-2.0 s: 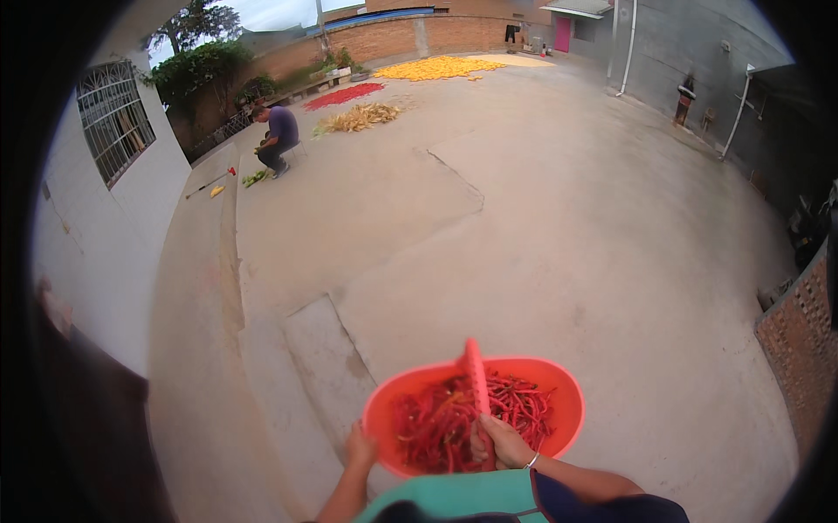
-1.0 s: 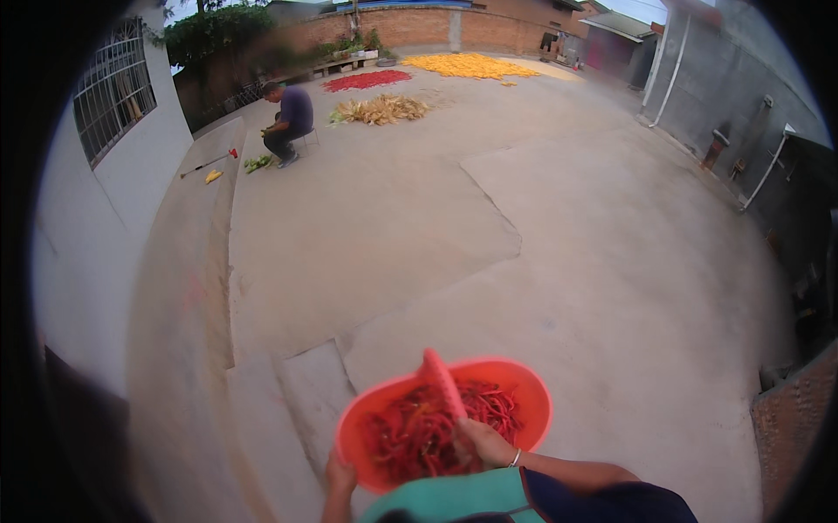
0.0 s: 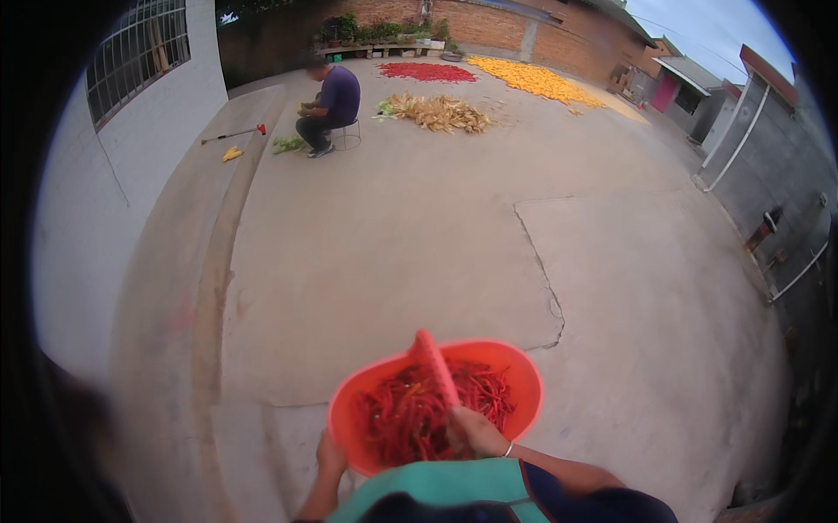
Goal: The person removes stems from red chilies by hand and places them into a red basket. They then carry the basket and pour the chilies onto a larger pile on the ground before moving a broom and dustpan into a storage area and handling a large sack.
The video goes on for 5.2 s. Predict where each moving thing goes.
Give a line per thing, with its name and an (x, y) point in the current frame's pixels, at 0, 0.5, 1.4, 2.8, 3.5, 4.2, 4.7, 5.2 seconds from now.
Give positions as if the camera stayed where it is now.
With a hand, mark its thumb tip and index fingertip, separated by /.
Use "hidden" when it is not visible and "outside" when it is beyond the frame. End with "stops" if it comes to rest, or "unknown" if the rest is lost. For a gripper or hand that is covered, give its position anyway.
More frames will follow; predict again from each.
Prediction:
red plastic basket: (436, 403) (426, 255) (408, 146) (400, 82) (390, 65) (371, 62) stops
batch of red chilies: (432, 411) (419, 262) (403, 149) (397, 83) (387, 66) (368, 63) stops
left hand: (342, 441)/(333, 428) (337, 304)/(330, 295) (355, 171)/(350, 169) (368, 99)/(363, 100) (363, 78)/(359, 79) (348, 74)/(346, 75) (344, 71)/(342, 71) (350, 65)/(349, 66)
right hand: (454, 407)/(449, 422) (445, 232)/(441, 248) (425, 122)/(421, 128) (409, 67)/(408, 71) (397, 53)/(396, 56) (375, 51)/(375, 53) stops

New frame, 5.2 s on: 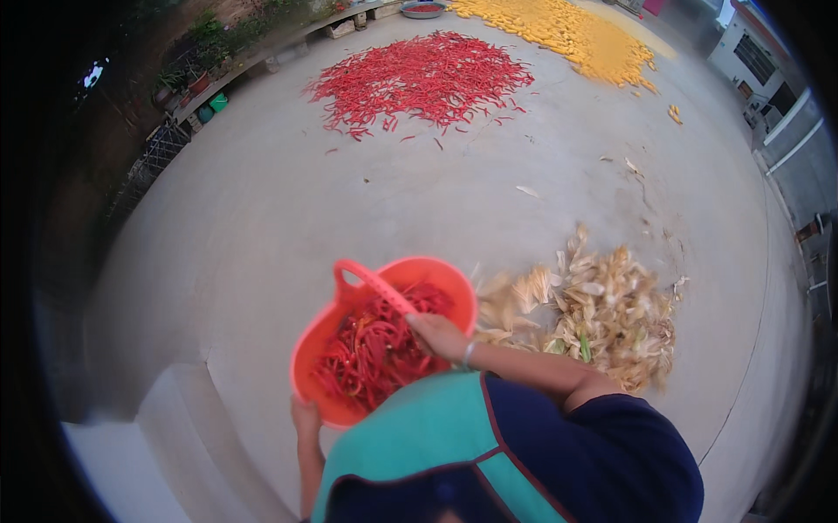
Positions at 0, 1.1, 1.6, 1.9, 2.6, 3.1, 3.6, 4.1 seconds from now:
red plastic basket: (384, 339) (355, 100) (337, 80) (335, 85) (418, 53) (474, 54) (486, 51) (502, 53)
batch of red chilies: (376, 348) (381, 88) (364, 68) (352, 78) (436, 49) (487, 54) (495, 50) (510, 46)
left hand: (311, 400)/(303, 392) (306, 120)/(305, 120) (284, 103)/(284, 104) (281, 106)/(278, 111) (355, 65)/(352, 69) (417, 53)/(410, 60) (437, 50)/(428, 58) (466, 60)/(459, 66)
right hand: (409, 316)/(416, 336) (398, 77)/(394, 86) (364, 52)/(362, 61) (359, 59)/(357, 67) (428, 18)/(428, 29) (486, 20)/(485, 30) (494, 18)/(495, 28) (506, 25)/(508, 34)

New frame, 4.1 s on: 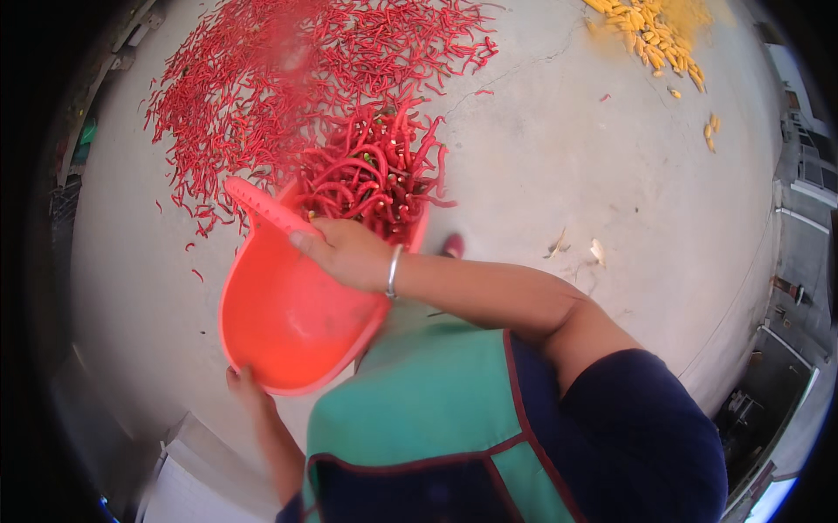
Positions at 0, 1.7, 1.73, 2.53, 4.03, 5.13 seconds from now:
red plastic basket: (318, 285) (588, 146) (594, 137) (614, 62) (646, 111) (718, 197)
batch of red chilies: (367, 170) (564, 91) (568, 83) (580, 9) (625, 76) hidden
left hand: (247, 368)/(242, 361) (587, 267)/(572, 272) (592, 252)/(578, 257) (631, 146)/(622, 154) (662, 183)/(657, 190) (719, 231)/(713, 232)
right hand: (295, 239)/(316, 251) (573, 67)/(587, 82) (573, 58)/(588, 73) (586, 2)/(597, 15) (615, 43)/(619, 54) (717, 151)/(713, 151)

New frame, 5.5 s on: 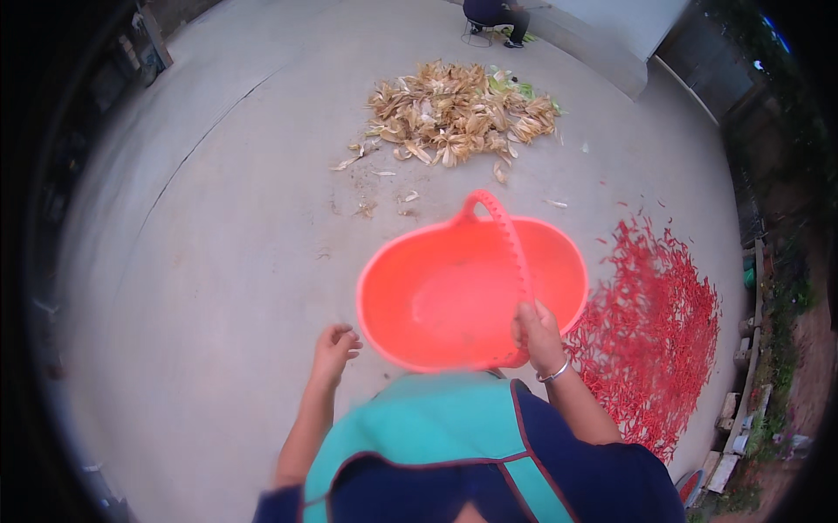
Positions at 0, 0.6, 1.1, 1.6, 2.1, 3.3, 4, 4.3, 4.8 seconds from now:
red plastic basket: (471, 293) (309, 106) (273, 52) (274, 16) (275, 3) (215, 19) (193, 27) (184, 30) (169, 40)
left hand: (352, 333)/(352, 328) (233, 205)/(235, 206) (216, 100)/(218, 101) (221, 60)/(222, 61) (237, 26)/(238, 27) (198, 39)/(198, 41) (173, 54)/(173, 56) (164, 53)/(164, 54) (153, 63)/(153, 65)
right hand: (525, 301)/(516, 314) (319, 113)/(324, 118) (279, 52)/(282, 55) (271, 19)/(273, 22) (274, 6)/(277, 8) (223, 15)/(224, 15) (194, 28)/(195, 29) (183, 32)/(184, 33) (169, 41)/(170, 42)

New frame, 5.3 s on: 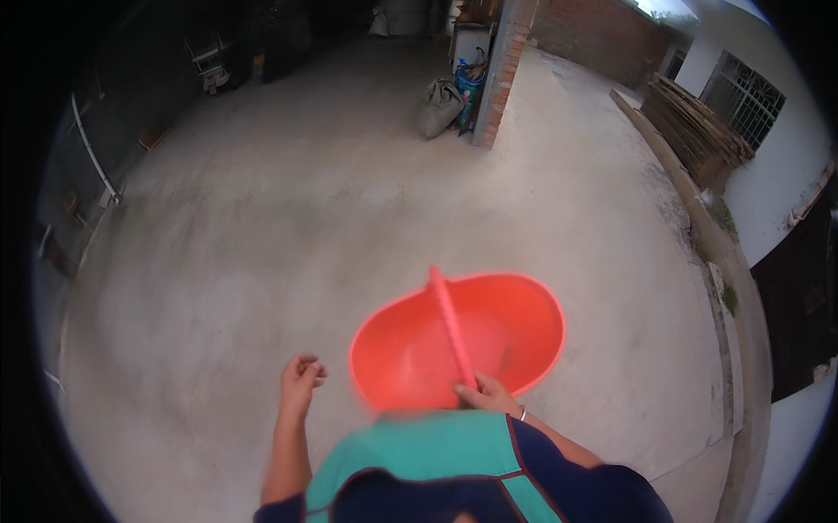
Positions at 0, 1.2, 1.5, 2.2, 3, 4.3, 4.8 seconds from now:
red plastic basket: (456, 343) (369, 93) (373, 76) (376, 42) (424, 23) (482, 12) (484, 12)
left hand: (316, 366)/(317, 360) (345, 90)/(347, 90) (360, 69)/(362, 71) (378, 31)/(380, 31) (420, 10)/(421, 11) outside (480, 9)/(483, 8)
right hand: (459, 386)/(461, 387) (373, 76)/(372, 81) (367, 63)/(365, 67) (406, 41)/(411, 41) (436, 35)/(439, 39) (479, 14)/(485, 16) (461, 29)/(464, 31)

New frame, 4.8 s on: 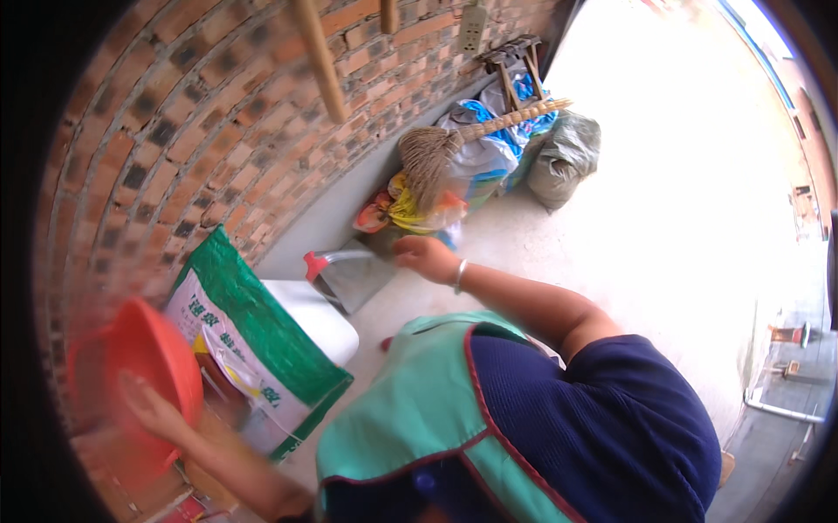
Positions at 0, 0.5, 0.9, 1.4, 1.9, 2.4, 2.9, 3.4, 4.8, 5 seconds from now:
large gray-green woven sack: (557, 153) (557, 153) (557, 153) (559, 158) (555, 153) (600, 193) (593, 318) (588, 469) outside outside
left hand: (142, 382)/(127, 375) (555, 195)/(561, 174) (598, 160)/(597, 145) (577, 140)/(569, 133) (601, 170)/(586, 161) (634, 197)/(616, 184) (648, 286)/(629, 290) (637, 500)/(627, 502) outside outside
right hand: (401, 261)/(394, 250) (604, 238)/(600, 230) (627, 199)/(627, 196) (606, 145)/(603, 139) (587, 138)/(584, 140) (654, 135)/(652, 133) (775, 310)/(772, 307) (656, 483)/(651, 491) outside outside

